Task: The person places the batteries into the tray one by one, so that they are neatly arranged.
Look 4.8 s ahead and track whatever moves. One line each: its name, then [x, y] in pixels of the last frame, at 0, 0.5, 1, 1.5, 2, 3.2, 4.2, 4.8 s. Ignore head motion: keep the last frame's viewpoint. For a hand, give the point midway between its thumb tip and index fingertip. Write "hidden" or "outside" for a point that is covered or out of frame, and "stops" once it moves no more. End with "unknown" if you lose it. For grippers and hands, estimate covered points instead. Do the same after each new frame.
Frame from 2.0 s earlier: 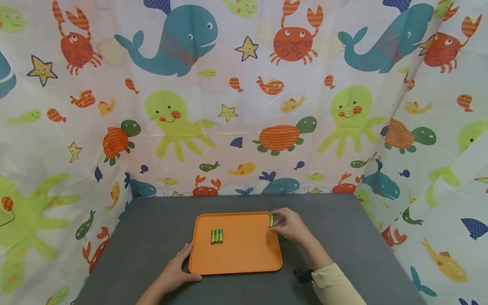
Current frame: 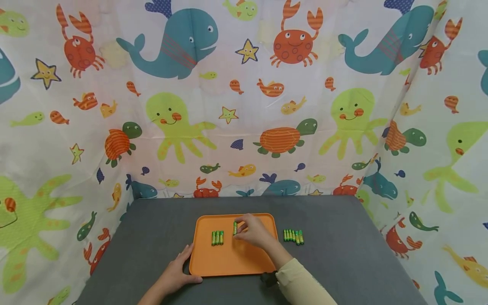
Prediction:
green AA battery: [235, 228] [229, 232] [226, 241] stops
right hand: [236, 228] [230, 232] [227, 239] [227, 238] [227, 235] [239, 224] [270, 222] [287, 225]

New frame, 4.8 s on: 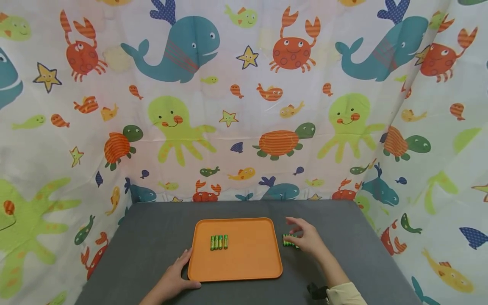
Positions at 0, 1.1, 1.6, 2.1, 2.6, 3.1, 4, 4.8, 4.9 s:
green AA battery: [300, 242] [300, 242] [300, 241] [300, 241] [293, 233] [279, 225] [254, 226] [237, 229] [235, 230]
right hand: [286, 227] [299, 239] [301, 241] [301, 239] [292, 232] [279, 225] [254, 226] [238, 230] [236, 231]

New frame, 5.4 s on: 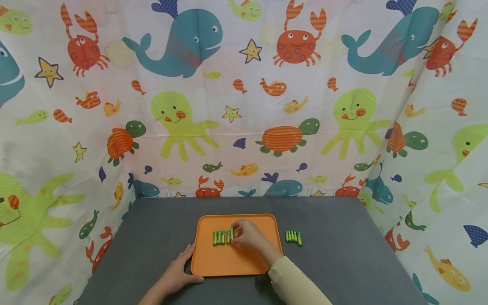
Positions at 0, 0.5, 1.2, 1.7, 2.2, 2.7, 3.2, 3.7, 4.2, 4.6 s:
right hand: [233, 233] [232, 235] [233, 231] [234, 225] [242, 222] [255, 221] [269, 222] [282, 223] [295, 226] [299, 234]

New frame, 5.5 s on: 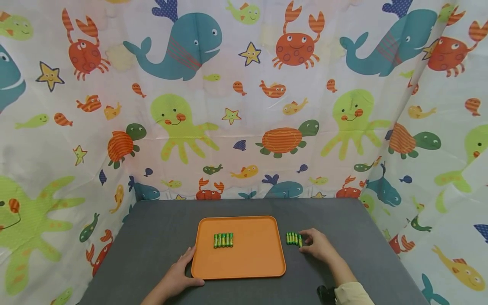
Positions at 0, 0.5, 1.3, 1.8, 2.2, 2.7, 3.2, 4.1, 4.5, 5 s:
green AA battery: [300, 241] [301, 238] [289, 225] [277, 224] [265, 224] [251, 225] [241, 230] [234, 240] stops
right hand: [300, 241] [302, 237] [289, 225] [278, 223] [266, 225] [252, 224] [243, 229] [235, 239] [235, 239] [239, 232]

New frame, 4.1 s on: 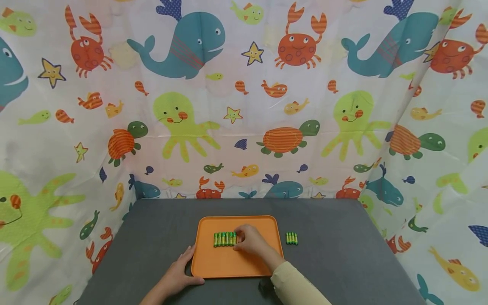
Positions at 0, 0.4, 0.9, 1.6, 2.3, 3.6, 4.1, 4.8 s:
green AA battery: [296, 238] [296, 238] [296, 238] [296, 238] [296, 238] [296, 238] [296, 237] [292, 229]
right hand: [235, 238] [235, 238] [239, 230] [250, 223] [277, 226] [296, 236] [296, 238] [292, 228]

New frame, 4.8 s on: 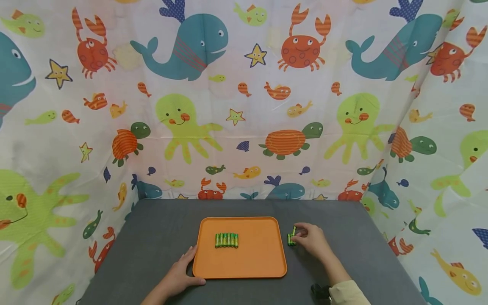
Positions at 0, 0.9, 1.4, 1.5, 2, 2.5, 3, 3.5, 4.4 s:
green AA battery: [294, 232] [272, 225] [251, 230] [248, 231] [240, 237] [239, 241] stops
right hand: [294, 230] [272, 224] [251, 229] [248, 230] [240, 236] [239, 241] [241, 238] [252, 226] [285, 230]

